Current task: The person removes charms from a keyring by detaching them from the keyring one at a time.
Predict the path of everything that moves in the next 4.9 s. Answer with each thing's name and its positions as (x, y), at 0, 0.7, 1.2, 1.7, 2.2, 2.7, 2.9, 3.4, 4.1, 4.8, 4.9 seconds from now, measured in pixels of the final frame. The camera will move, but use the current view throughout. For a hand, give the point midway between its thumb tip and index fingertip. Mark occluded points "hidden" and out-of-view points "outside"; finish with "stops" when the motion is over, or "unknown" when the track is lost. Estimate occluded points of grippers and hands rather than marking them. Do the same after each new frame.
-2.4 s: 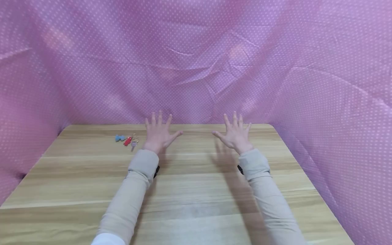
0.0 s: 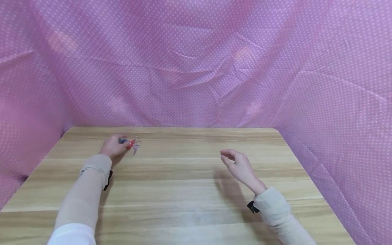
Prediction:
keyring with key and red charm: (133, 145) (134, 143) (137, 140) (151, 139) (171, 137) (190, 149) (196, 152) (192, 153) (201, 166) (199, 157) (195, 158)
blue charm: (122, 141) (127, 143) (130, 138) (141, 136) (160, 135) (177, 146) (182, 149) (179, 153) (194, 178) (201, 167) (193, 170)
left hand: (127, 139) (130, 142) (135, 138) (147, 136) (167, 133) (185, 145) (189, 148) (183, 152) (193, 164) (195, 152) (195, 151)
right hand: (218, 154) (214, 153) (209, 153) (207, 155) (202, 155) (193, 153) (189, 156) (199, 154) stops

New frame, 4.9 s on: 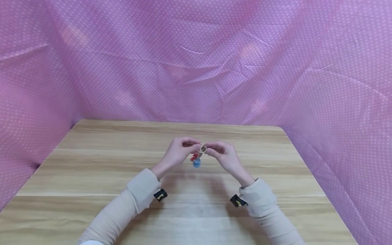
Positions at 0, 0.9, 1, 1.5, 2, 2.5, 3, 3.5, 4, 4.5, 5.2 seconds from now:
keyring with key and red charm: (198, 152) (203, 153) (203, 153) (200, 159) (199, 151) (197, 150) (200, 148) (204, 154) (203, 159) (203, 157) (199, 154)
blue charm: (197, 163) (196, 160) (198, 161) (201, 172) (200, 165) (204, 161) (207, 160) (210, 161) (209, 163) (212, 166) hidden
left hand: (199, 145) (198, 140) (196, 140) (200, 150) (199, 141) (193, 139) (193, 144) (197, 149) (204, 149) (200, 146) (199, 141)

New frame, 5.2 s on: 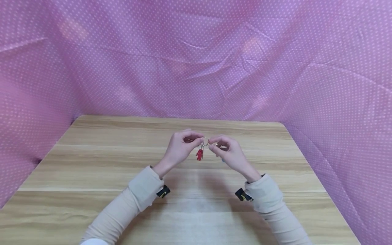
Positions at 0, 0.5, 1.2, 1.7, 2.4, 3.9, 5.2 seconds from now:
keyring with key and red charm: (201, 150) (202, 153) (204, 154) (208, 154) (211, 153) (211, 156) (203, 150)
left hand: (201, 138) (202, 140) (204, 143) (208, 143) (212, 142) (211, 143) (204, 142)

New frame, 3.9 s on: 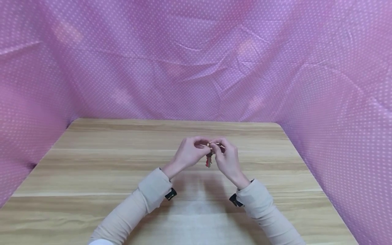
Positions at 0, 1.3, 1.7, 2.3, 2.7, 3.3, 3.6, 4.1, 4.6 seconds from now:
keyring with key and red charm: (209, 157) (200, 151) (201, 151) (204, 149) (205, 149) stops
left hand: (209, 144) (201, 144) (200, 141) (200, 137) (200, 137) (204, 141) stops

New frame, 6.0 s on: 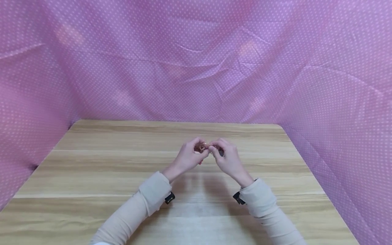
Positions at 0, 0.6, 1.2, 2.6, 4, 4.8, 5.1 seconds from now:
right hand: (206, 147) (208, 149) (212, 149) (214, 149) (212, 148) (210, 151) (210, 151)

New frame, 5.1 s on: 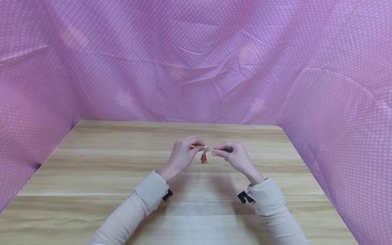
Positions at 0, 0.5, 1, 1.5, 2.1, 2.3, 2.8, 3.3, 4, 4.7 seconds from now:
keyring with key and red charm: (204, 154) (202, 152) (186, 143) (188, 151) (188, 153) (189, 155) (190, 152) (193, 150) (201, 152) (201, 154)
blue charm: hidden (223, 156) (227, 152) (222, 132) (218, 141) stops
left hand: (202, 146) (198, 141) (179, 133) (183, 141) (186, 145) (187, 146) (188, 145) (192, 142) (198, 143) (196, 140)
right hand: (211, 151) (215, 149) (219, 151) (217, 132) (213, 141) (214, 143) (215, 140) (216, 137) (195, 157) (198, 153)

